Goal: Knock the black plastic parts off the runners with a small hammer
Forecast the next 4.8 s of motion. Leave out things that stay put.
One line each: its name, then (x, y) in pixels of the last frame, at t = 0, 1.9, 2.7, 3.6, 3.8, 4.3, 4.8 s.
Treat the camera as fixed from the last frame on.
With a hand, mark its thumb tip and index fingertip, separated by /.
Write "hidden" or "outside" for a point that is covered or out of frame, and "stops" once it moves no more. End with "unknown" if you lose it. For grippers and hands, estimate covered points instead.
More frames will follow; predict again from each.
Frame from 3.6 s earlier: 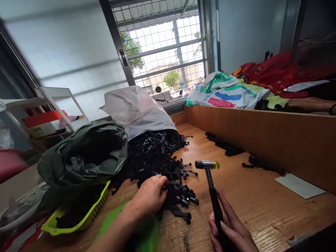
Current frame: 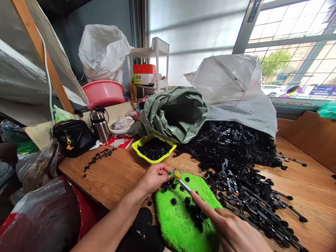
small hammer with yellow tip: (191, 193) (220, 189) (209, 194) (224, 190) (228, 190) (209, 187) (209, 187)
black plastic runner with round parts: (170, 180) (176, 178) (176, 176) (180, 182) (181, 182) stops
left hand: (175, 178)/(171, 175) (184, 177)/(172, 171) (179, 172)/(171, 168) (183, 176)/(184, 176) (183, 176)/(185, 176) (184, 177)/(186, 178) (184, 177)/(182, 181)
right hand: (224, 221)/(199, 190) (244, 221)/(223, 191) (239, 222)/(214, 193) unknown

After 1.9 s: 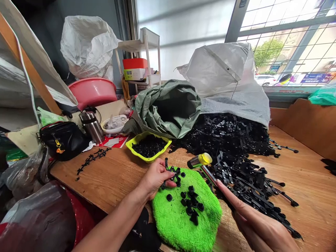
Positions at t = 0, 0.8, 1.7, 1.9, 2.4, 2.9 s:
small hammer with yellow tip: (214, 181) (203, 187) (218, 183) (222, 182) (204, 180) (204, 180)
black plastic runner with round parts: (171, 174) (171, 172) (175, 177) (176, 177) stops
left hand: (179, 172)/(167, 167) (174, 167)/(165, 164) (178, 171)/(180, 171) (178, 171)/(180, 170) (179, 172)/(181, 172) (179, 172)/(178, 175)
right hand: (238, 212)/(217, 184) (233, 212)/(208, 186) unknown

